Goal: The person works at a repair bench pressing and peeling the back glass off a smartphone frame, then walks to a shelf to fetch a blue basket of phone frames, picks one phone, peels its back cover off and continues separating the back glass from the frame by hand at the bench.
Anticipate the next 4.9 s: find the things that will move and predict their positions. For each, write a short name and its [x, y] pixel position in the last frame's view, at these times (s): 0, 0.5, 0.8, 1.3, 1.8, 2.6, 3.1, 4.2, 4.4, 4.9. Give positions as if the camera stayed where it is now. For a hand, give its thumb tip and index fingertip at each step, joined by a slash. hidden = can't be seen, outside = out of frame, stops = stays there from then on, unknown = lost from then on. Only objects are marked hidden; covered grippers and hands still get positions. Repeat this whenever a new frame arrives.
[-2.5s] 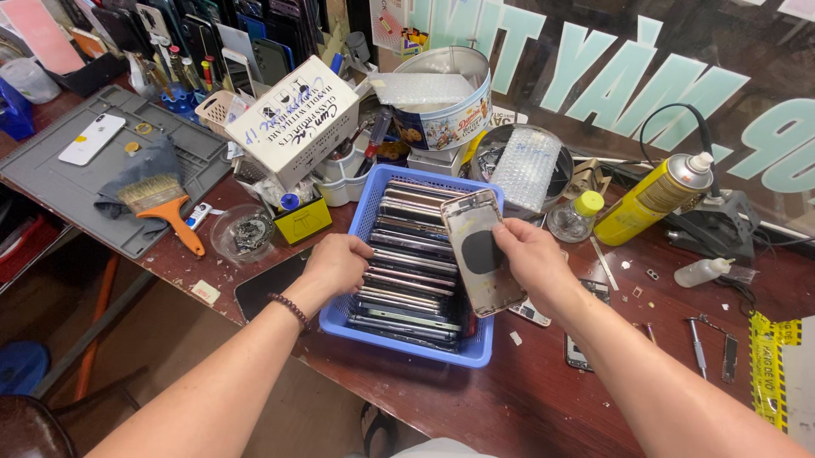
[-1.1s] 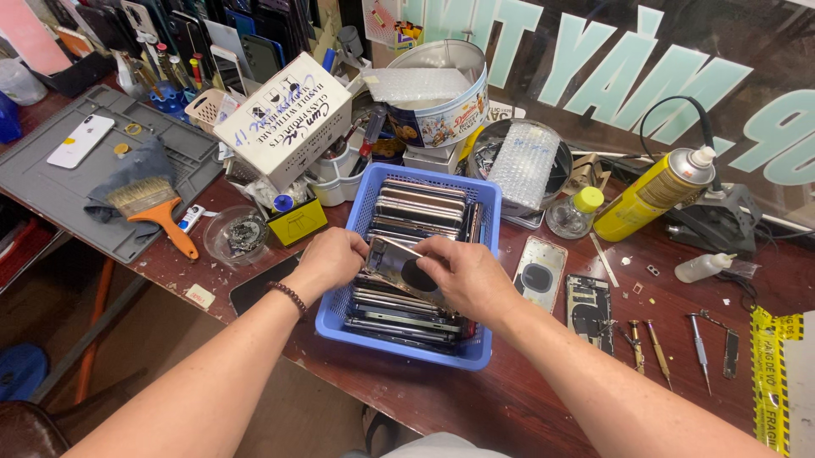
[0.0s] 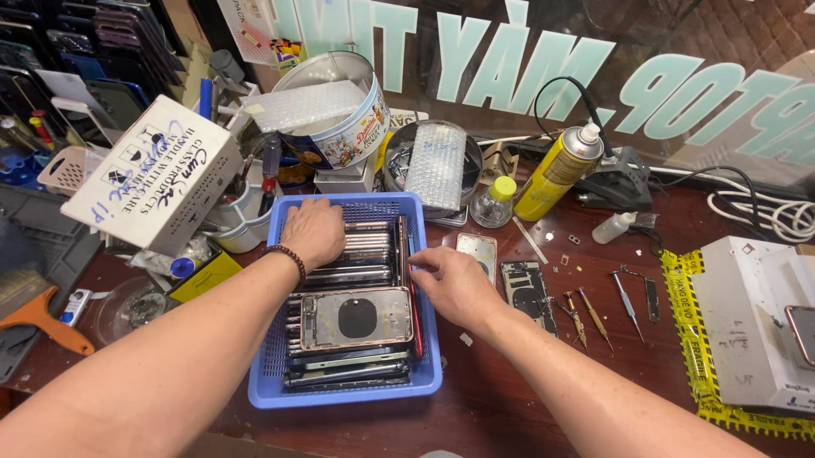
rose-gold iPhone housing with white stickers inside: hidden [344, 192] [339, 167] [382, 163] [427, 185] [444, 208] [420, 212] [406, 206] [377, 188] [360, 188]
left hand: [336, 226]/[333, 224] [321, 177]/[319, 183] [311, 157]/[324, 164] [377, 168]/[387, 163] [401, 183]/[403, 177] [434, 189]/[437, 158] [377, 177]/[391, 157] [374, 193]/[374, 164] [379, 202]/[392, 186] [349, 193]/[354, 163]
right hand: [414, 273]/[411, 262] [419, 246]/[416, 236] [395, 215]/[390, 205] [385, 190]/[376, 161] [441, 196]/[398, 194] [451, 226]/[419, 213] [439, 217]/[420, 192] [449, 203]/[409, 198] [380, 277]/[384, 206] [370, 303]/[377, 229]

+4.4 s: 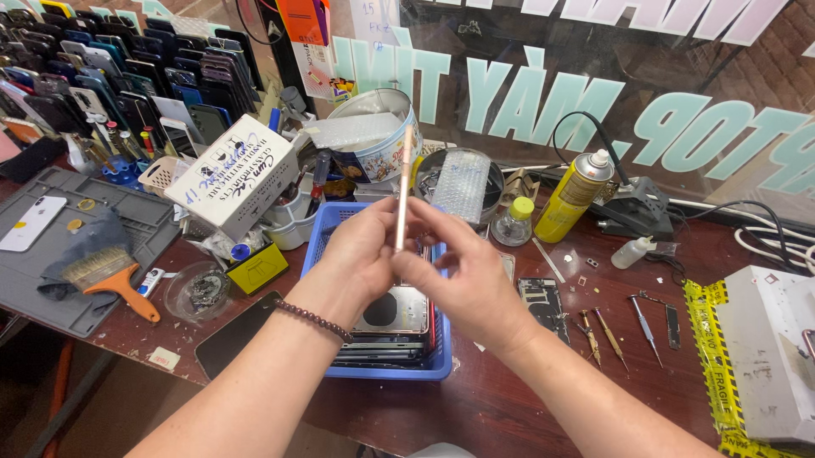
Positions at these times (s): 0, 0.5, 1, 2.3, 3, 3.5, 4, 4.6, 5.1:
rose-gold iPhone housing with white stickers inside: [404, 193] [390, 193] [401, 215] [403, 187] [397, 190] [507, 220] [672, 275] [769, 272] [745, 269]
left hand: [406, 210]/[418, 197] [381, 202]/[387, 177] [368, 180]/[404, 191] [372, 178]/[413, 171] [392, 193]/[425, 190] [473, 174]/[511, 181] [690, 247]/[696, 250] [748, 237]/[733, 218] [725, 232]/[714, 212]
right hand: [400, 260]/[408, 205] [390, 283]/[400, 222] [414, 247]/[418, 212] [429, 210]/[433, 187] [423, 225]/[416, 217] [535, 263]/[525, 257] [685, 318]/[646, 311] outside/[793, 270] [807, 287]/[763, 272]

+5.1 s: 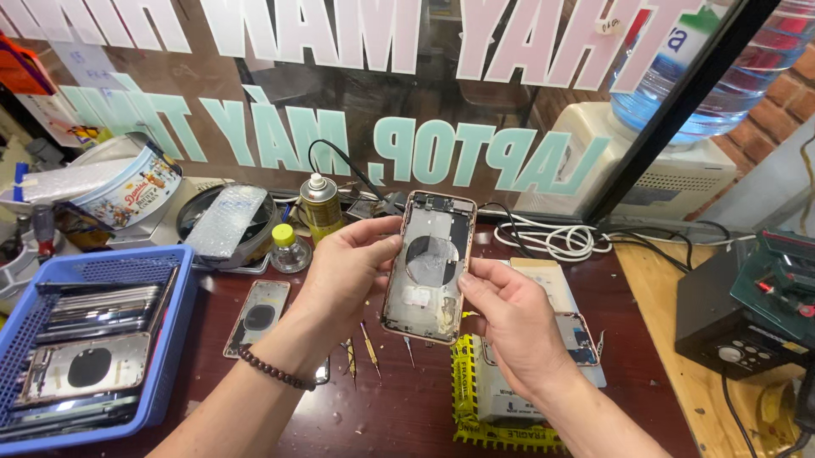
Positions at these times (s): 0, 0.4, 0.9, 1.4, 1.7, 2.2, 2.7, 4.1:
rose-gold iPhone housing with white stickers inside: [429, 266] [459, 280] [447, 286] [437, 287] [407, 286] [428, 348] [433, 348] [416, 290]
left hand: [403, 236]/[411, 218] [441, 268]/[440, 249] [423, 269]/[416, 245] [408, 274]/[410, 252] [384, 278]/[386, 256] [405, 337]/[410, 317] [410, 340]/[411, 319] [391, 276]/[393, 254]
right hand: [463, 275]/[446, 266] [490, 297]/[467, 290] [484, 298]/[463, 292] [471, 295]/[454, 290] [453, 310]/[448, 318] [507, 262]/[503, 257] [471, 280]/[458, 265] [478, 266]/[462, 280]

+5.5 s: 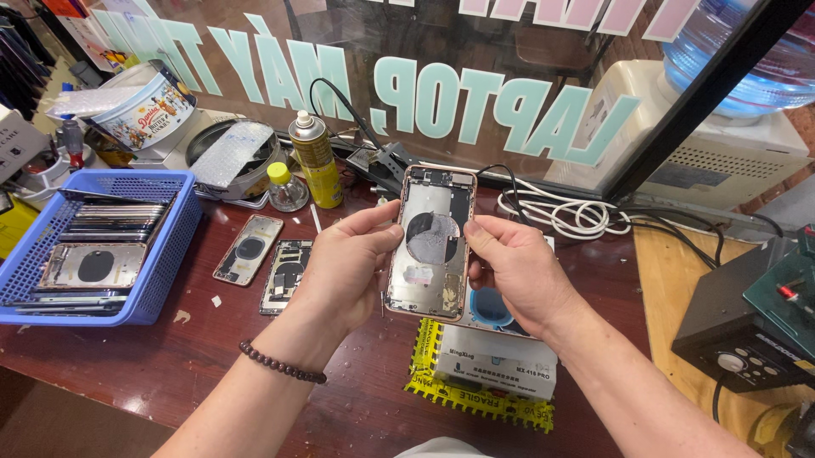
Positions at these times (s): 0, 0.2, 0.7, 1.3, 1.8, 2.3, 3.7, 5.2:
rose-gold iPhone housing with white stickers inside: [430, 242] [430, 243] [439, 236] [431, 239] [425, 242] [399, 239] [467, 239] [373, 296]
left hand: [399, 228]/[404, 203] [397, 230]/[401, 205] [417, 220]/[422, 192] [398, 223]/[408, 203] [399, 227]/[415, 209] [384, 242]/[397, 230] [428, 249]/[431, 231] [337, 279]/[340, 262]
right hand: [468, 225]/[451, 244] [468, 227]/[451, 245] [473, 225]/[454, 221] [471, 221]/[453, 223] [460, 225]/[443, 225] [612, 294]/[608, 292] [498, 190]/[449, 200] [481, 222]/[473, 226]

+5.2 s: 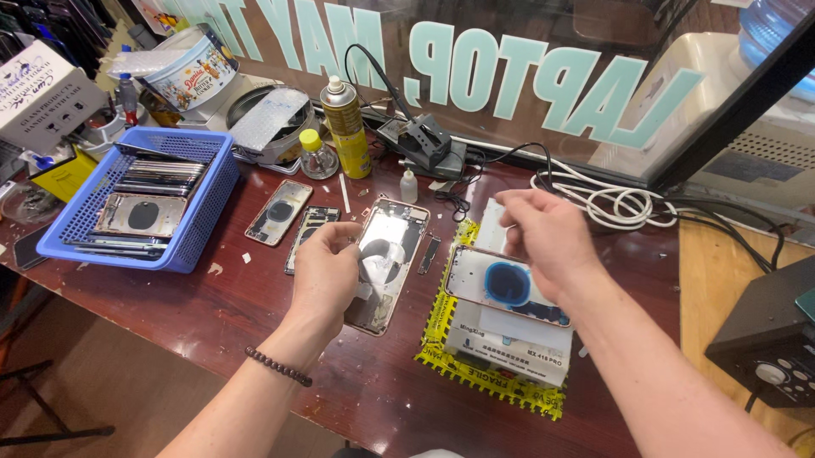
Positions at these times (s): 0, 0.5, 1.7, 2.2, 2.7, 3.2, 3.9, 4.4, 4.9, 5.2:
rose-gold iPhone housing with white stickers inside: [385, 263] [209, 215] [150, 201] stops
left hand: [357, 248]/[361, 231] [197, 217]/[194, 200] [407, 206]/[412, 197] [493, 255]/[501, 246] [505, 265]/[516, 265] [498, 264]/[509, 262] [502, 270]/[513, 268] stops
right hand: [507, 201]/[498, 205] [370, 230]/[369, 220] [447, 259]/[440, 260] [565, 259]/[561, 257] [560, 283]/[555, 279] [555, 279]/[550, 274] [563, 236]/[563, 232] [548, 240]/[549, 236] [551, 247]/[551, 244] [544, 252]/[535, 240]

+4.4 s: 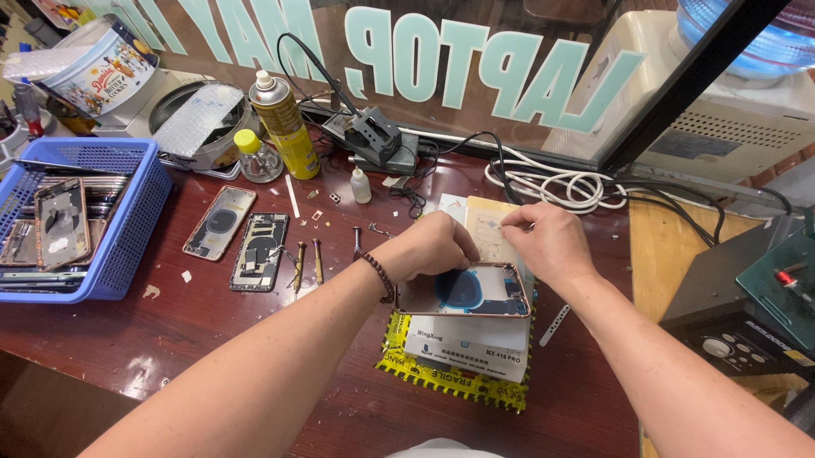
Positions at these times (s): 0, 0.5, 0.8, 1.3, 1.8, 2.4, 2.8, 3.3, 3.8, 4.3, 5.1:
phone housing with blue-ringed coil: [461, 290] [464, 279] [461, 278] [452, 293] [457, 290] [460, 296] [463, 294] [464, 285] [467, 278] [462, 265] [462, 281]
left hand: [465, 269]/[475, 261] [463, 265]/[476, 257] [461, 264]/[474, 258] [456, 268]/[466, 260] [460, 263]/[470, 258] [462, 267]/[476, 261] [465, 266]/[476, 262] [472, 264]/[464, 262] [467, 259]/[480, 251] [442, 244]/[464, 236] [440, 270]/[471, 265]
right hand: [506, 230]/[507, 225] [508, 238]/[509, 234] [502, 244]/[493, 231] [502, 253]/[495, 237] [508, 247]/[508, 229] [504, 252]/[498, 227] [499, 255]/[493, 223] [493, 253]/[476, 221] [504, 236]/[496, 222] [505, 231]/[500, 215] [494, 250]/[485, 246]

